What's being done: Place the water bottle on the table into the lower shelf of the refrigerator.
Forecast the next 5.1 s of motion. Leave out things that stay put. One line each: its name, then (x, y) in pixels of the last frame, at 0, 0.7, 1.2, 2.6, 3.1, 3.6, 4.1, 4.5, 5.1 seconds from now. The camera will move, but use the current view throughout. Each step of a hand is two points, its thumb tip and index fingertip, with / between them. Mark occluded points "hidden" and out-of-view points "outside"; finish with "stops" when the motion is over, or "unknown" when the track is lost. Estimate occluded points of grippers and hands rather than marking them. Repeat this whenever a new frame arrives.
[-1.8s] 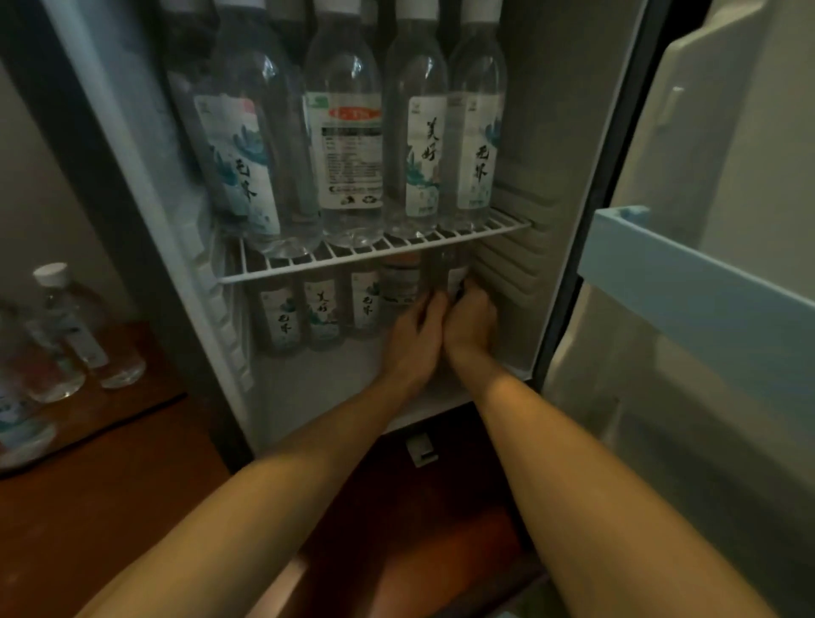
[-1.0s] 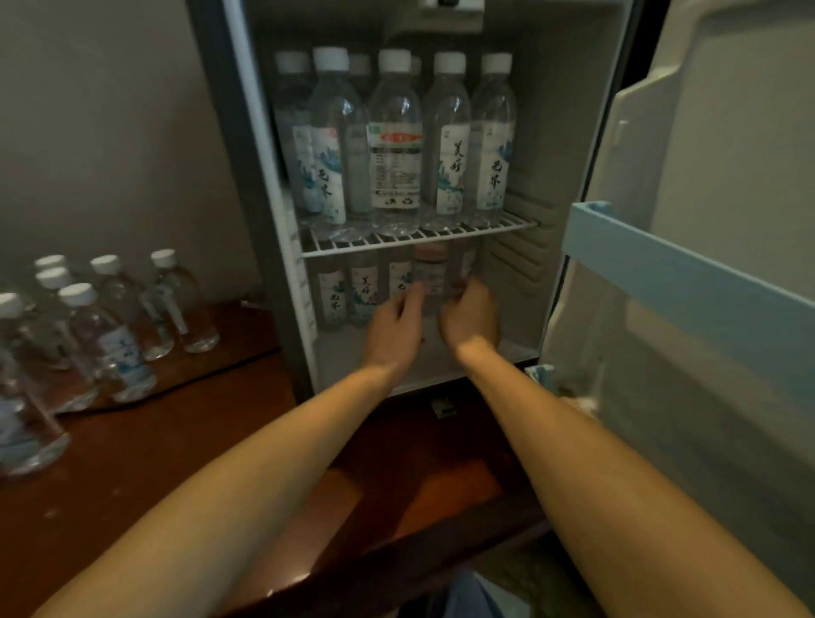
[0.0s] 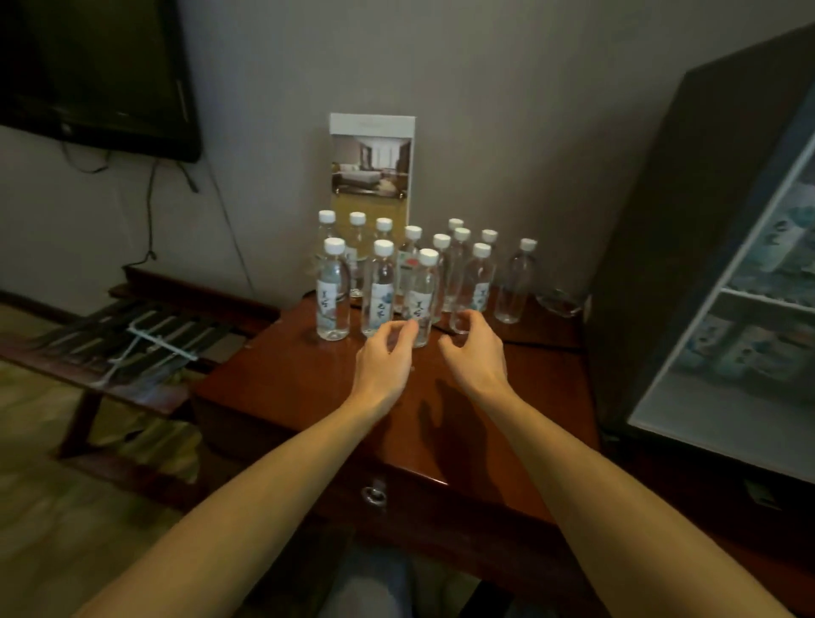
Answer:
clear water bottle with white cap: (422, 299) (424, 299) (480, 323) (707, 356) (686, 335) stops
left hand: (413, 318)/(416, 326) (416, 310)/(407, 307) (472, 330)/(467, 326) (727, 379)/(681, 354) (737, 357)/(672, 335) (727, 391)/(708, 390) (488, 325)/(491, 347) (340, 312)/(340, 317) (320, 282)/(327, 293)
right hand: (442, 333)/(458, 313) (410, 318)/(433, 303) (465, 343)/(489, 328) (693, 368)/(711, 362) (681, 349)/(682, 348) (700, 391)/(693, 388) (511, 345)/(507, 334) (385, 318)/(389, 304) (324, 303)/(340, 309)

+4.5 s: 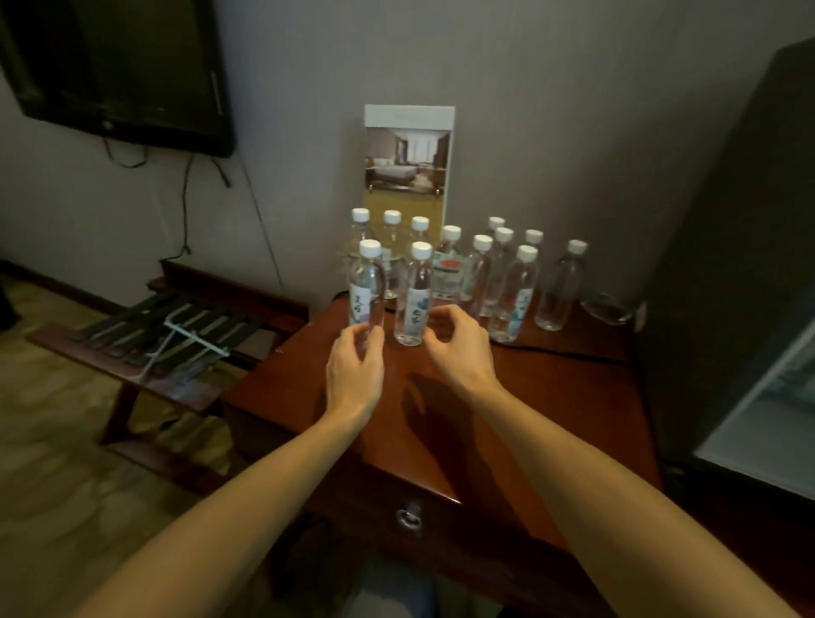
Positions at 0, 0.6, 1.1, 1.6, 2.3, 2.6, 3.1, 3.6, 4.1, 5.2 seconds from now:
clear water bottle with white cap: (367, 291) (371, 297) (416, 324) (653, 372) outside outside outside stops
clear water bottle with white cap: (415, 296) (415, 296) (415, 296) (415, 296) (415, 296) (415, 296) (415, 296) (415, 296) (415, 296) (455, 319)
left hand: (378, 322)/(376, 327) (355, 287)/(362, 298) (406, 318)/(403, 315) (663, 369)/(656, 363) outside outside/(809, 385) outside (735, 381)/(741, 429) (468, 332)/(466, 339) (451, 316)/(439, 316)
right hand: (424, 328)/(428, 313) (359, 309)/(375, 315) (403, 332)/(421, 336) (651, 387)/(659, 388) outside outside outside (775, 391)/(776, 410) (507, 348)/(514, 338) (444, 342)/(458, 322)

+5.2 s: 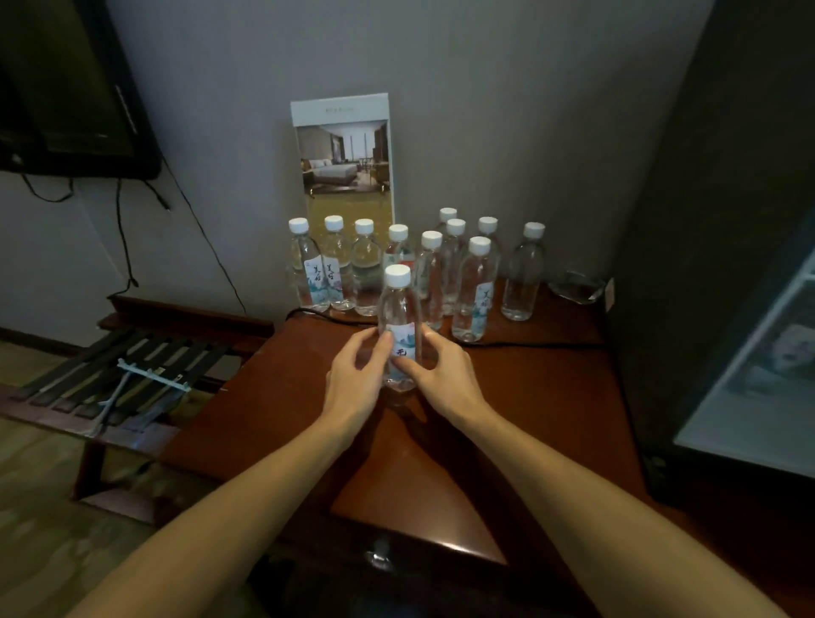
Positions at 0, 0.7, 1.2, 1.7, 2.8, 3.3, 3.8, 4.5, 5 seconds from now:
clear water bottle with white cap: (400, 329) (770, 413) outside outside outside stops
clear water bottle with white cap: (474, 292) (474, 292) (474, 292) (474, 292) (474, 292) (474, 292) (474, 292) (490, 291) (698, 334)
left hand: (391, 329)/(384, 327) (798, 448)/(750, 394) outside outside (804, 383)/outside (502, 324)/(513, 351) (469, 310)/(449, 298) (490, 304)/(473, 293) (694, 366)/(655, 325)
right hand: (391, 356)/(406, 330) (744, 453)/(758, 409) outside outside (809, 375)/(811, 375) (543, 341)/(544, 326) (498, 313)/(499, 297) (504, 301)/(494, 296) (722, 358)/(713, 316)

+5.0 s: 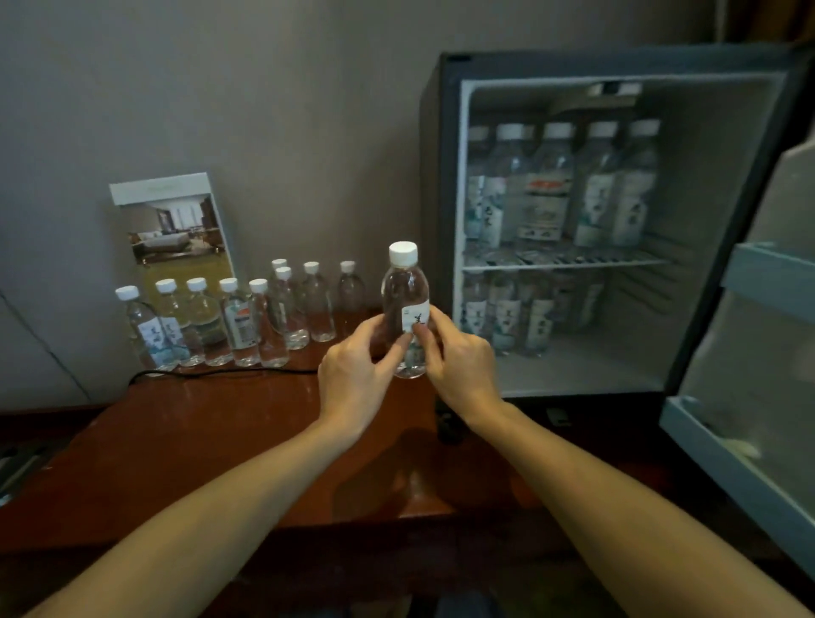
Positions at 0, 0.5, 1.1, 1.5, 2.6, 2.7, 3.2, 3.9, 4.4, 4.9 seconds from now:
clear water bottle with white cap: (406, 312) (556, 336) (579, 322) (567, 312) stops
clear water bottle with white cap: (267, 325) (267, 325) (267, 325) (267, 325) (267, 325) (267, 325) (267, 325) (267, 332) (322, 332) (489, 331)
left hand: (406, 333)/(389, 313) (562, 353)/(544, 336) (574, 336)/(567, 326) (561, 349)/(553, 337) (343, 344)/(342, 344) (308, 351)/(306, 349) (226, 365)/(215, 354) (251, 340)/(255, 330) (316, 351)/(314, 326) (476, 351)/(470, 334)
right hand: (419, 324)/(420, 300) (571, 345)/(562, 347) (585, 328)/(578, 322) (573, 321)/(572, 305) (353, 319)/(353, 325) (319, 332)/(320, 332) (258, 349)/(278, 328) (252, 344)/(277, 329) (304, 353)/(332, 327) (466, 355)/(488, 334)

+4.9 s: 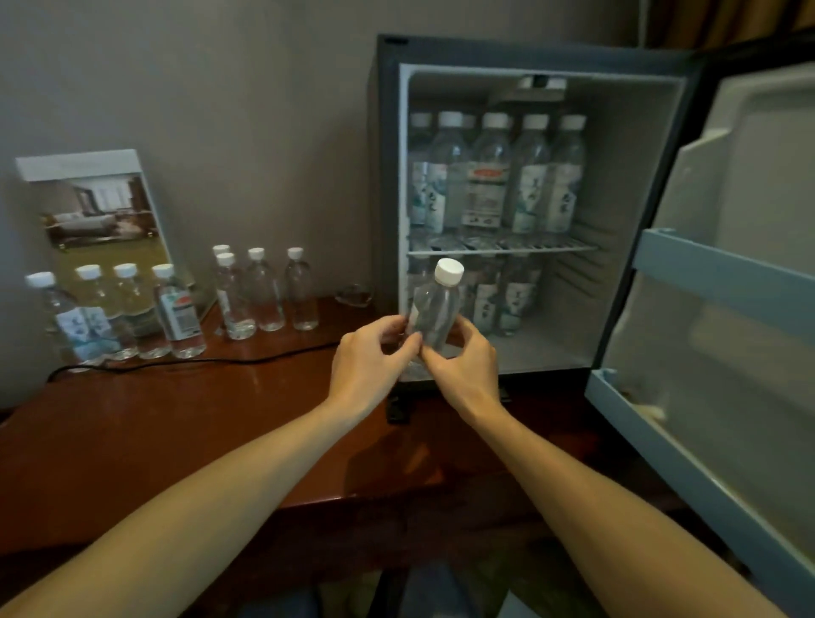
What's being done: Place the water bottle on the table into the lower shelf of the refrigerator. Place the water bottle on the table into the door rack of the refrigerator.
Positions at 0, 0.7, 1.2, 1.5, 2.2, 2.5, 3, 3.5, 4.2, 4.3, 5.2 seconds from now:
clear water bottle with white cap: (433, 312) (540, 304) (543, 290) stops
water bottle with red and white label: (178, 312) (178, 312) (178, 312) (178, 312) (178, 312) (178, 312) (178, 312) (175, 309) (193, 305) (203, 300) (480, 253)
left hand: (420, 332)/(415, 316) (525, 320)/(521, 307) (532, 303)/(537, 301) (530, 301)/(538, 304) (456, 269)/(462, 285) (333, 266)/(343, 285) (162, 330)/(163, 327) (160, 331)/(154, 321) (167, 311)/(171, 309) (176, 307)/(180, 302) (452, 255)/(455, 251)
right hand: (411, 336)/(434, 317) (529, 320)/(536, 319) (537, 306)/(554, 305) (532, 301)/(550, 297) (454, 300)/(465, 309) (349, 302)/(355, 309) (207, 335)/(217, 316) (180, 335)/(200, 310) (180, 323)/(208, 299) (189, 318)/(218, 294) (458, 271)/(499, 248)

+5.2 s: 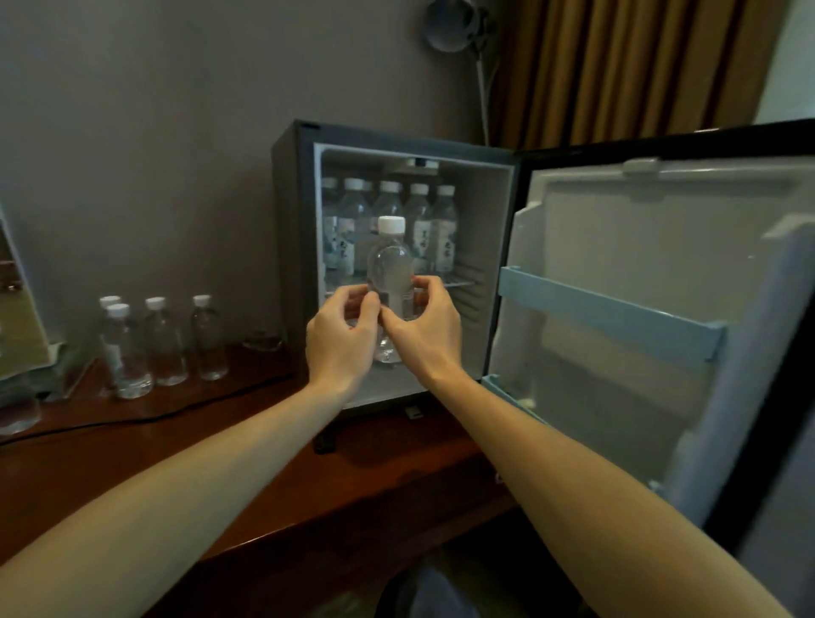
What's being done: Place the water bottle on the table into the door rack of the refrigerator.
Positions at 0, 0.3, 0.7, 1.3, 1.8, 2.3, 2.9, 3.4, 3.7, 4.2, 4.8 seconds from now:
water bottle with red and white label: (391, 288) (460, 302) (501, 329) (522, 341) (527, 348) (514, 351) hidden hidden hidden hidden hidden
clear water bottle with white cap: (10, 389) (10, 389) (10, 389) (10, 389) (10, 389) (10, 389) (10, 389) (10, 389) (1, 378) (17, 379) (196, 383)
left hand: (370, 290)/(371, 287) (442, 311)/(443, 311) (483, 339)/(488, 347) (500, 350)/(498, 347) (505, 349)/(502, 344) (412, 341)/(425, 355) (111, 401)/(122, 410) outside outside outside (178, 373)/(189, 388)
right hand: (375, 303)/(404, 284) (448, 327)/(473, 301) (492, 356)/(510, 324) (500, 364)/(520, 356) (502, 363)/(529, 369) (419, 354)/(427, 364) (158, 410)/(164, 403) outside/(27, 385) outside/(12, 370) outside/(18, 370) (174, 405)/(202, 370)

